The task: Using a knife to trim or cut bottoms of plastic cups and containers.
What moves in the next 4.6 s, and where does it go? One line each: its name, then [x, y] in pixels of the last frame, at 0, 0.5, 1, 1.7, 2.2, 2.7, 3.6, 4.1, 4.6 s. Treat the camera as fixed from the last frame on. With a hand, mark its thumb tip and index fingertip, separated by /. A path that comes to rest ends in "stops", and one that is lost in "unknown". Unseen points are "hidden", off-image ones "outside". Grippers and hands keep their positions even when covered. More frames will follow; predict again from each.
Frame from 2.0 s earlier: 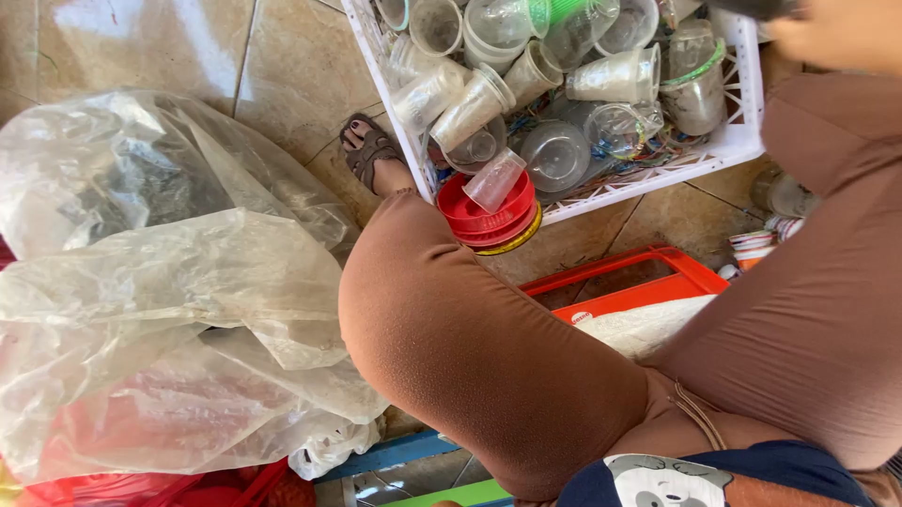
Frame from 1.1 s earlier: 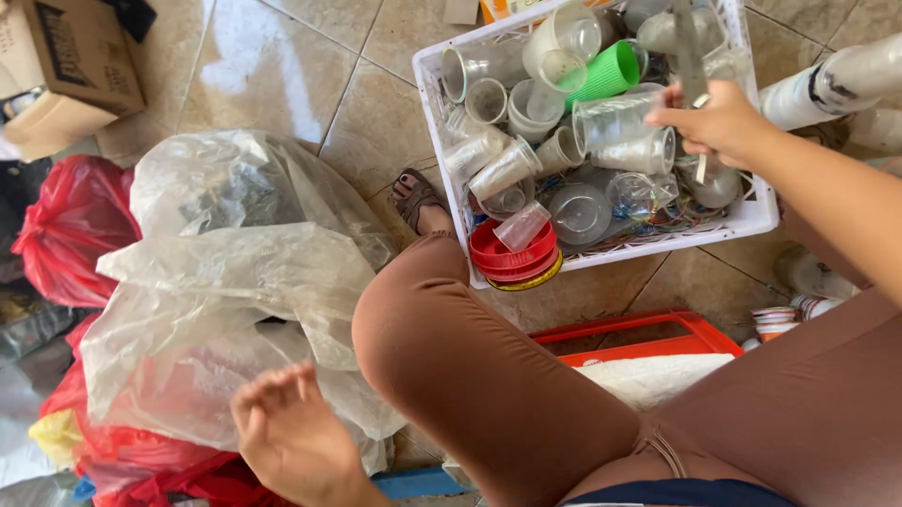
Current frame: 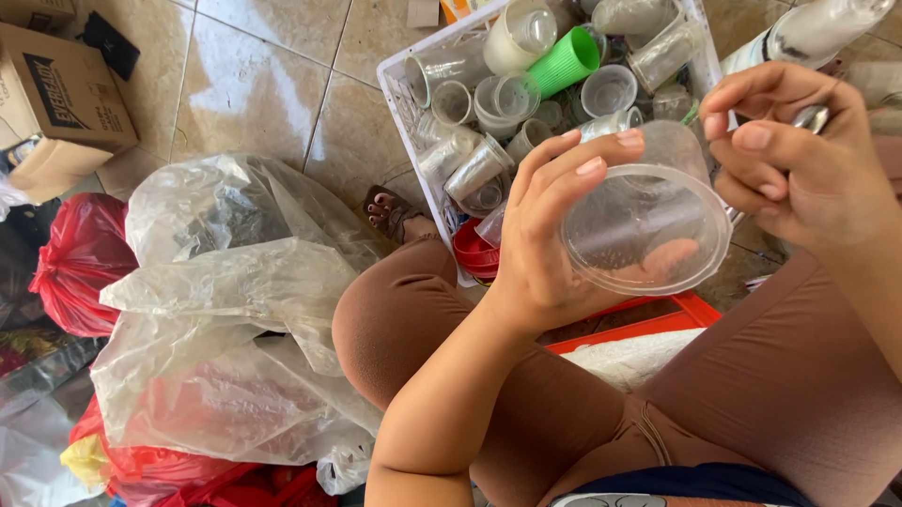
steel kitchen knife: [806, 121] [812, 149] [790, 143] [785, 141] [794, 128] [803, 124] [796, 137] [798, 147] [792, 147]
clear plastic cup: [645, 218] [609, 202] [576, 179] [568, 186] [565, 192] [648, 195] [727, 227] [748, 207] [723, 190]
left hand: [686, 235]/[603, 174] [671, 203]/[595, 141] [662, 185]/[583, 106] [659, 181]/[570, 103] [642, 165]/[514, 139] [675, 213]/[609, 110] [728, 284]/[660, 157] [722, 285]/[669, 145] [713, 280]/[670, 125]
right hand: [736, 139]/[716, 106] [735, 205]/[724, 147] [715, 202]/[709, 127] [694, 201]/[697, 123] [718, 165]/[700, 109] [838, 91]/[755, 85] [708, 150]/[763, 152] [707, 155]/[758, 182] [783, 135]/[740, 194]

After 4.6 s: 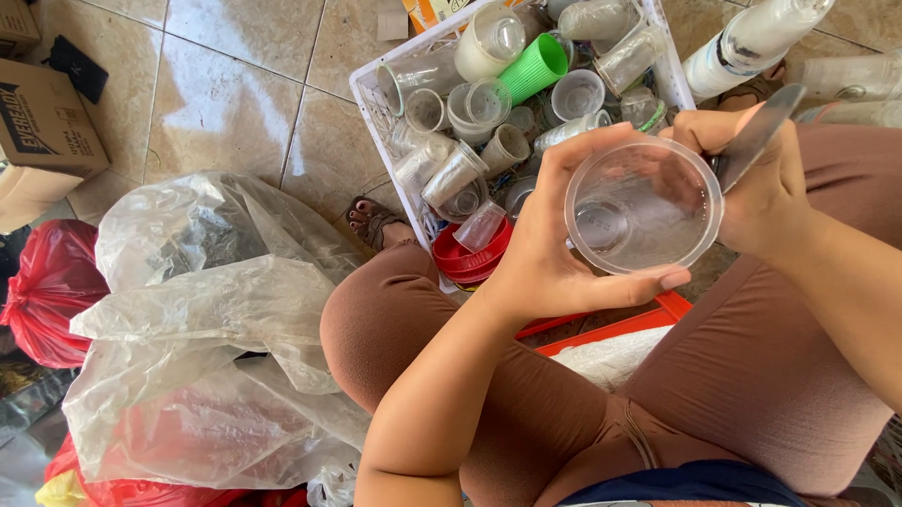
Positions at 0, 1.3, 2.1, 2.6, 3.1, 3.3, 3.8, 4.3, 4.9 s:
steel kitchen knife: [743, 152] [690, 134] [678, 120] [691, 121] [686, 134] [723, 114] [755, 109] [763, 99] [752, 119]
clear plastic cup: [640, 207] [616, 188] [608, 176] [615, 180] [579, 159] [588, 161] [594, 160] [602, 164] [569, 138]
left hand: [675, 282]/[625, 135] [657, 246]/[606, 104] [648, 234]/[591, 100] [654, 243]/[599, 107] [633, 215]/[553, 88] [638, 215]/[555, 89] [639, 195]/[561, 91] [648, 194]/[571, 97] [626, 167]/[516, 79]
right hand: [732, 141]/[700, 197] [723, 102]/[665, 167] [711, 95]/[669, 172] [723, 103]/[673, 184] [719, 95]/[675, 179] [786, 60]/[659, 123] [670, 134]/[675, 139] [684, 138]/[690, 140] [676, 156]/[677, 154]

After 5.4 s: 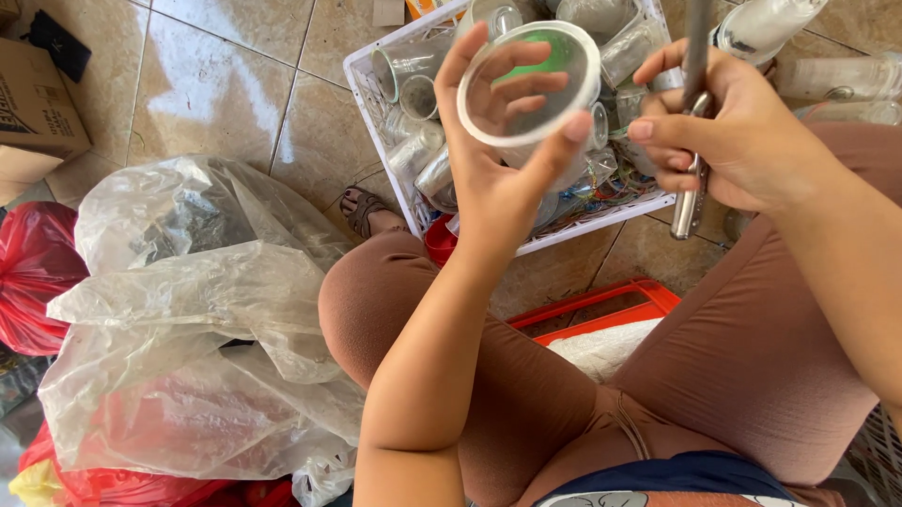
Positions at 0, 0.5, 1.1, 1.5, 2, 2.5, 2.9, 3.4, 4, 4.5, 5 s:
steel kitchen knife: [696, 85] [698, 74] [715, 58] [726, 43] [720, 120] [777, 115] [714, 84] [716, 90] [730, 81] [687, 125] [655, 152]
clear plastic cup: [528, 90] [590, 102] [578, 100] [583, 94] [607, 125] [665, 170] [604, 141] [609, 141] [612, 142] [590, 121] [577, 122]
left hand: [578, 130]/[480, 29] [645, 159]/[556, 36] [628, 153]/[541, 31] [618, 155]/[530, 32] [654, 156]/[550, 80] [699, 208]/[634, 105] [656, 170]/[557, 89] [661, 169]/[560, 86] [668, 172]/[560, 90] [652, 161]/[557, 64] [639, 167]/[530, 45]
right hand: [639, 134]/[640, 79] [669, 87]/[647, 48] [737, 43]/[695, 45] [754, 13]/[734, 25] [792, 66]/[699, 149] [696, 101]/[814, 34] [702, 141]/[694, 68] [694, 151]/[701, 64] [747, 124]/[714, 46] [697, 151]/[725, 100] [659, 166]/[671, 156]

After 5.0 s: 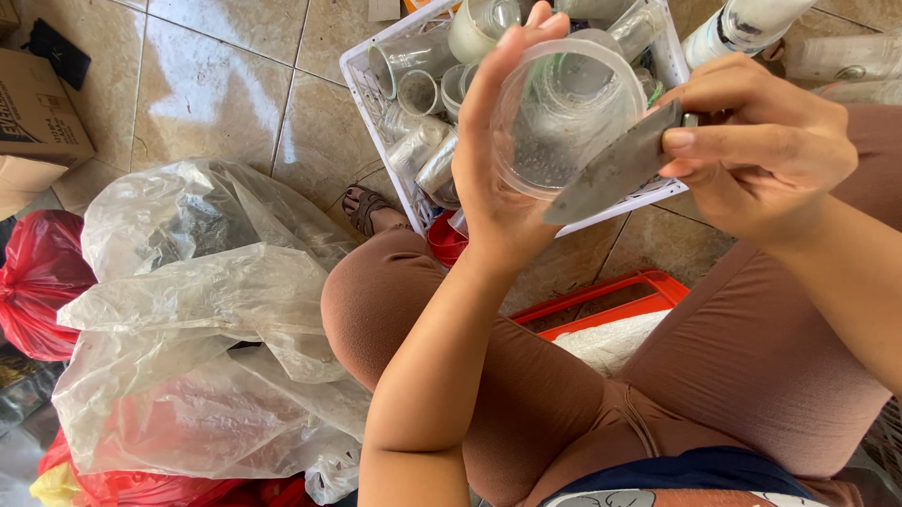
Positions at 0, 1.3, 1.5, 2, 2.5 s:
steel kitchen knife: [651, 144] [654, 162] [643, 153] [639, 120] [727, 39]
clear plastic cup: [568, 117] [581, 124] [575, 118] [575, 110] [591, 114]
left hand: [634, 160]/[514, 40] [627, 157]/[549, 53] [628, 158]/[545, 47] [632, 152]/[547, 35] [638, 135]/[568, 40]
right hand: [656, 158]/[668, 148] [664, 179]/[669, 160] [654, 173]/[662, 155] [658, 144]/[666, 128] [713, 64]/outside

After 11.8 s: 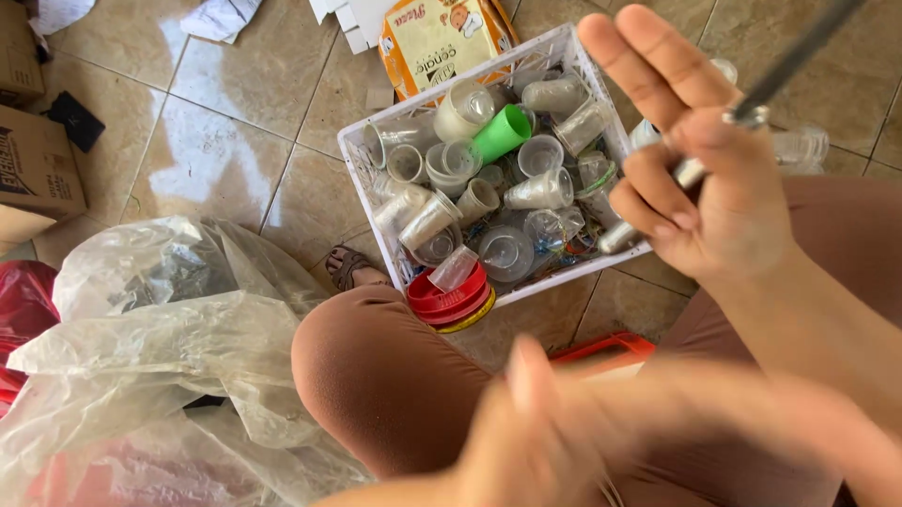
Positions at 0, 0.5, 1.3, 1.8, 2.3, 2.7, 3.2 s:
steel kitchen knife: [747, 113] [643, 112] [558, 148] stops
left hand: [478, 290]/[757, 378] [440, 156]/[459, 147] [480, 153]/[483, 137] [475, 155]/[479, 142] stops
right hand: [703, 131]/[633, 23] [572, 147]/[565, 82] [530, 180]/[529, 151] stops

